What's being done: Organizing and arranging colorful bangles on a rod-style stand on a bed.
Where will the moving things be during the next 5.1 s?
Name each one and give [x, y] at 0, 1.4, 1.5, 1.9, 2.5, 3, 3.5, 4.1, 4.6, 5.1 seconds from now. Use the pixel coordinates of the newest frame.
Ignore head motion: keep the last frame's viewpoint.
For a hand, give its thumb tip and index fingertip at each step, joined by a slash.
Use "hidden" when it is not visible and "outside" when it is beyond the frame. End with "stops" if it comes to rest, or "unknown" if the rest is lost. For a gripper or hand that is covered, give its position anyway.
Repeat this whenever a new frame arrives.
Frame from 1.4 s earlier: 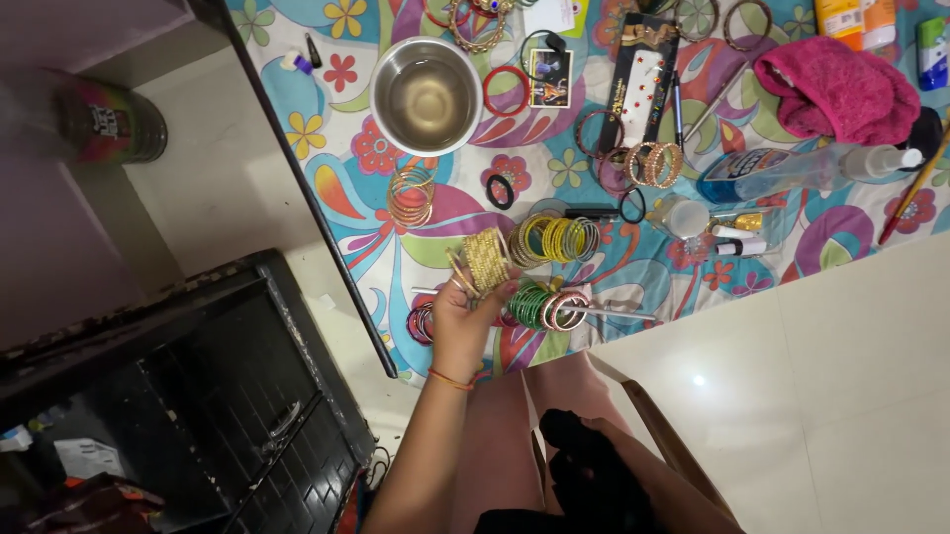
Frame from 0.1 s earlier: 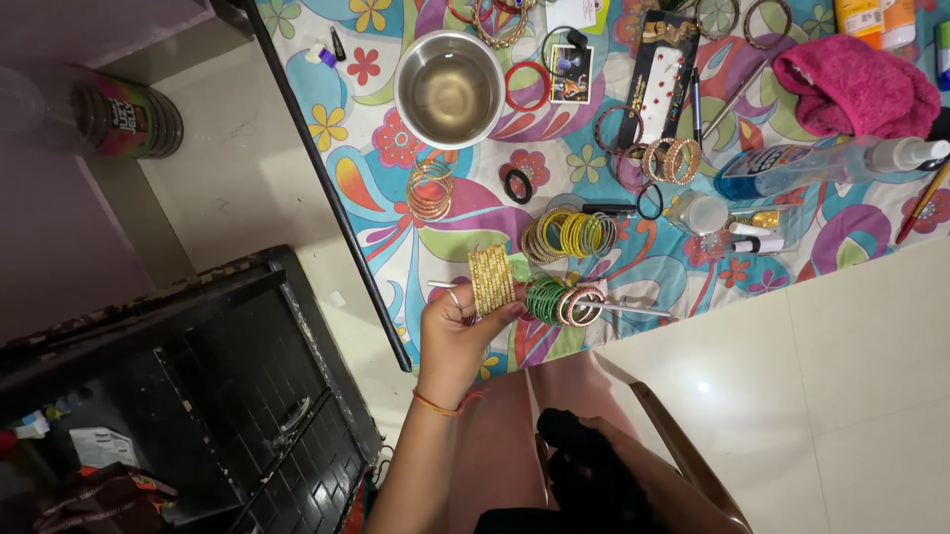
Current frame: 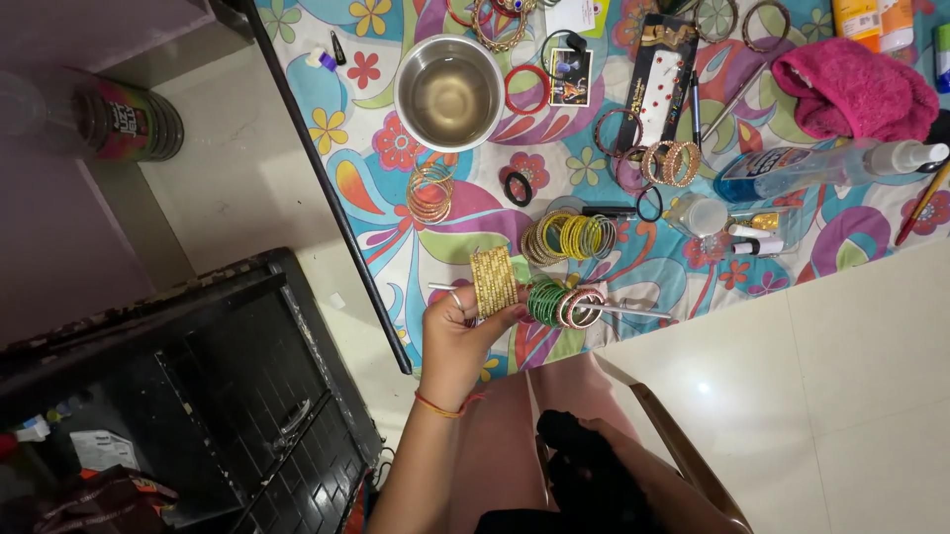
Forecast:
stack of pale gold bangles: [494, 282] [634, 408] [634, 402] [609, 370] [551, 117] [560, 117] stops
black cloth: [588, 472] [611, 372] [612, 366] [611, 440] [626, 452] [615, 450] [602, 457] [603, 463] [639, 407] [549, 330]
stack of bronze bangles: [537, 242] [537, 242] [537, 242] [537, 242] [537, 242] [537, 242] [536, 247] [527, 235] [502, 254] [557, 325]
left hand: [516, 310]/[516, 285] [629, 463]/[623, 432] [631, 455]/[614, 438] [617, 417]/[612, 398] [554, 154]/[551, 154] [520, 199]/[521, 183] [519, 248]/[522, 254] [531, 254]/[530, 246] [516, 280]/[515, 261] [568, 368]/[574, 342]
right hand: [584, 419]/[568, 444] [619, 351]/[588, 359] [617, 342]/[582, 355] [601, 355]/[567, 373] [618, 410]/[598, 437] [610, 414]/[592, 448] [593, 420]/[578, 457] [597, 425]/[581, 462] [670, 355]/[620, 359] [559, 363]/[552, 317]

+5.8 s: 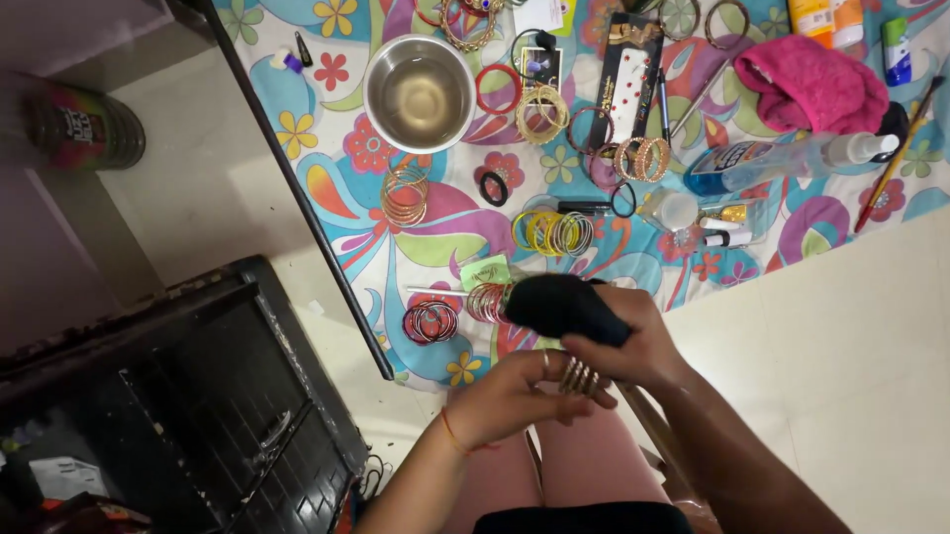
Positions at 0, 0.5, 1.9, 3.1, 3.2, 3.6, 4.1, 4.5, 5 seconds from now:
black cloth: [564, 309] [583, 337] [646, 247] stops
stack of bronze bangles: [580, 377] [627, 357] [378, 317] [374, 318] [410, 325] [529, 337] [559, 330] [560, 331] [573, 335]
white rod with red and green bangles: [496, 300] [496, 300] [528, 300] [532, 312] [531, 302] [544, 267] [575, 241] [556, 263] [568, 249]
left hand: [586, 414]/[601, 389] [616, 408]/[621, 391] [397, 331]/[387, 323] [392, 329]/[361, 319] [416, 331]/[398, 316] [534, 363]/[541, 343] [569, 361]/[581, 349] [565, 349]/[567, 345] [561, 354]/[568, 337]
right hand: [574, 339]/[574, 328] [622, 289]/[573, 320] [619, 322]/[615, 305] [634, 311]/[622, 308] [622, 312]/[611, 308] [584, 301]/[569, 290] [581, 297]/[566, 284] [576, 314]/[560, 291] [581, 309]/[568, 293]

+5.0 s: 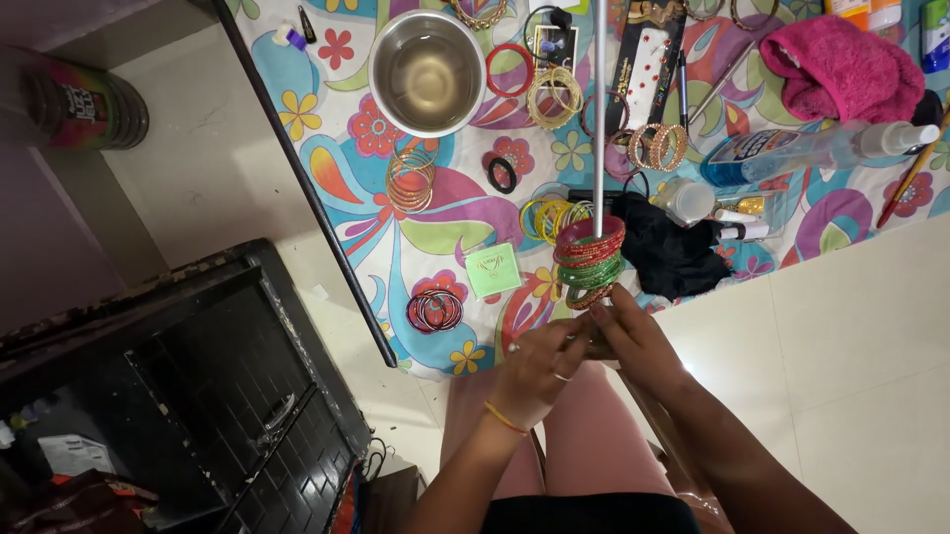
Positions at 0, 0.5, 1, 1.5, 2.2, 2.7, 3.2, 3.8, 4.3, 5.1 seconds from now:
stack of bronze bangles: [594, 340] [576, 347] [607, 323] [635, 319] [621, 303] [616, 278] [553, 291] [572, 264] [575, 286] [575, 286]
white rod with red and green bangles: [592, 249] [567, 264] [528, 278] [500, 280] [513, 282] [530, 267] [517, 284] [530, 250] [513, 287] [513, 287]
stack of yellow and silver bangles: [557, 220] [557, 220] [557, 220] [557, 220] [557, 220] [557, 220] [557, 220] [557, 220] [577, 211] [569, 240]
left hand: [578, 357]/[587, 340] [485, 160]/[505, 128] [410, 197]/[421, 189] [404, 211]/[416, 202] [412, 220]/[424, 209] [408, 242]/[421, 236] [400, 278]/[407, 265] [464, 247]/[463, 251] [513, 224]/[511, 221] [554, 265]/[556, 250]
right hand: [599, 311]/[586, 293] [595, 324]/[582, 300] [626, 344]/[603, 306] [640, 349]/[616, 302] [641, 342]/[614, 308] [623, 321]/[628, 294] [583, 311]/[571, 296] [615, 277]/[603, 261] [575, 251]/[589, 226] [570, 283]/[571, 266]

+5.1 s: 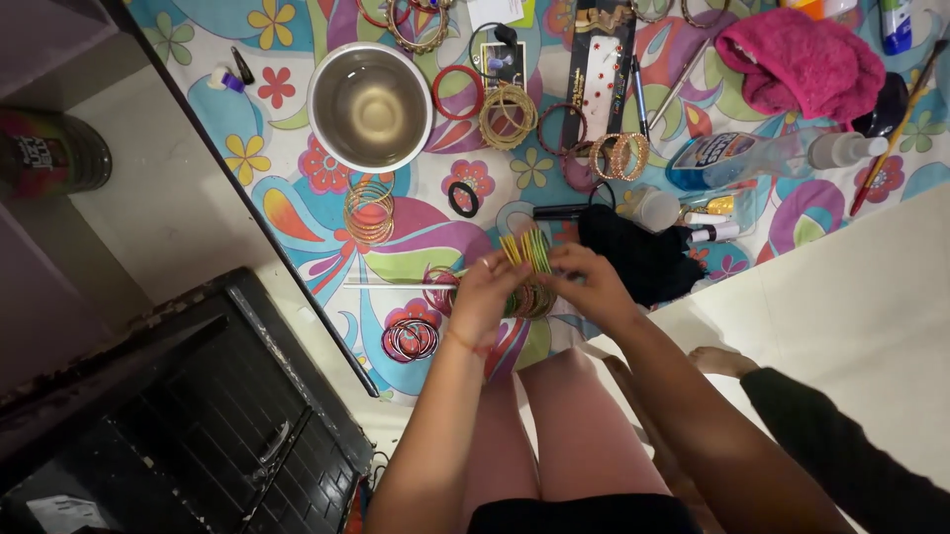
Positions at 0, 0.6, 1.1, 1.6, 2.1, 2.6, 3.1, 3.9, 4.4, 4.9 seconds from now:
black cloth: [644, 258] [644, 258] [644, 258] [644, 258] [643, 242] [571, 339] [589, 381] [760, 389] [772, 362] [718, 313]
stack of yellow and silver bangles: [525, 251] [535, 291] [531, 293] [529, 300] [524, 297] hidden hidden [468, 151] [475, 156] [475, 156]
thick black hair tie: [463, 199] [463, 199] [463, 199] [463, 199] [463, 199] [463, 199] [463, 199] [479, 198] [487, 198] [522, 214]
left hand: [525, 266]/[527, 250] [542, 328]/[529, 283] [534, 327]/[522, 289] [548, 332]/[549, 301] [542, 333]/[544, 303] [581, 360]/[580, 321] [581, 435]/[569, 434] [480, 181]/[479, 183] [491, 213]/[491, 189] [501, 242]/[500, 225]
right hand: [544, 283]/[543, 265] [556, 339]/[546, 317] [564, 334]/[560, 314] [564, 361]/[563, 322] [635, 266]/[635, 241] [592, 391]/[608, 362] [581, 338]/[553, 335] [870, 350]/[849, 298] outside unknown

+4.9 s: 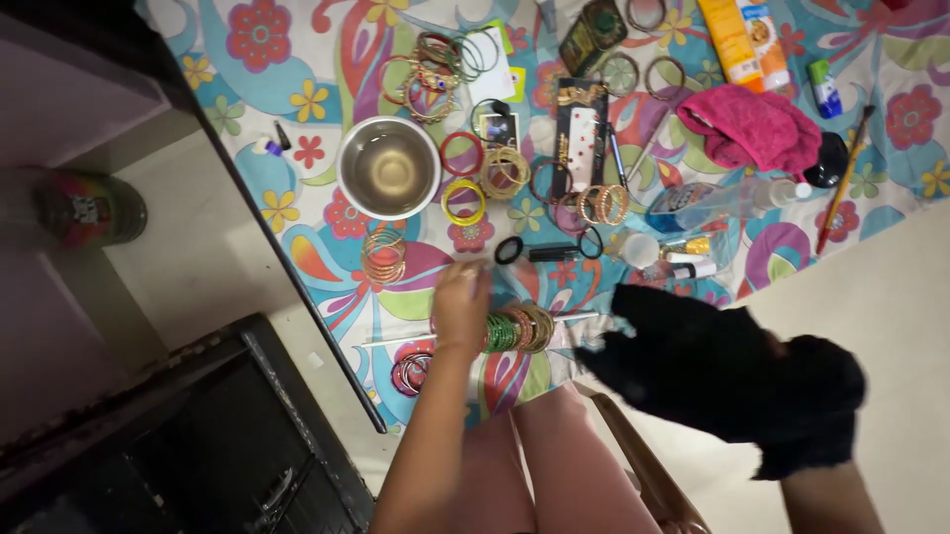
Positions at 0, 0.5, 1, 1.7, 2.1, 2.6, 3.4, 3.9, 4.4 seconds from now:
black cloth: [681, 338] [627, 296] [604, 300] [628, 400] [537, 474] [602, 509] [585, 443] [621, 311] [614, 329]
bunch of dark maroon bangles: [413, 372] [413, 372] [385, 392] [471, 411] [475, 425] [481, 445] [437, 433] [418, 428] [448, 414]
single thin dark bangle: hidden hidden hidden hidden hidden hidden hidden [586, 349] [567, 362]
left hand: [481, 277]/[480, 262] [370, 410]/[367, 404] [424, 400]/[416, 392] [520, 431]/[513, 413] outside/[576, 526] [511, 482]/[518, 472] [552, 462]/[566, 441] [448, 432]/[444, 419] [465, 421]/[467, 410]

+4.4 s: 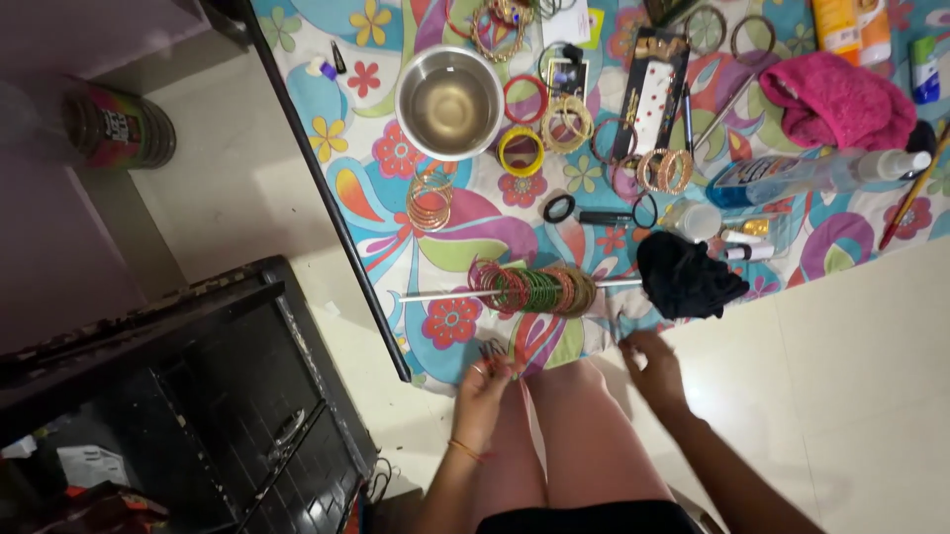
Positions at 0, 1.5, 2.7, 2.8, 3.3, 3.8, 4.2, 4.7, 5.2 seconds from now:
black cloth: [687, 277] [687, 277] [687, 277] [687, 277] [687, 277] [687, 277] [669, 274] [604, 297] [616, 387]
stack of bronze bangles: [577, 291] [577, 310] [595, 296] stops
white rod with red and green bangles: [530, 289] [528, 314] [526, 299] stops
bunch of dark maroon bangles: [494, 355] [399, 325] [471, 302] stops
studded rose-gold bangles: [665, 171] [665, 171] [665, 171] [669, 175] [659, 195] [562, 295] [552, 305] [589, 339] [628, 376]
left hand: [504, 365]/[506, 356] [413, 341]/[402, 336] [608, 220]/[607, 217] [625, 221]/[624, 217] [576, 294]/[578, 287] [582, 312]/[525, 251] [576, 331]/[510, 259] [600, 361]/[563, 284] [625, 408]/[610, 312]
right hand: [617, 353]/[620, 343] [617, 308]/[612, 308] [649, 233]/[681, 197] [636, 205]/[678, 158] [641, 220]/[677, 168] [587, 324]/[598, 282] [667, 296]/[669, 264] [602, 344]/[600, 306] [617, 327]/[584, 327]

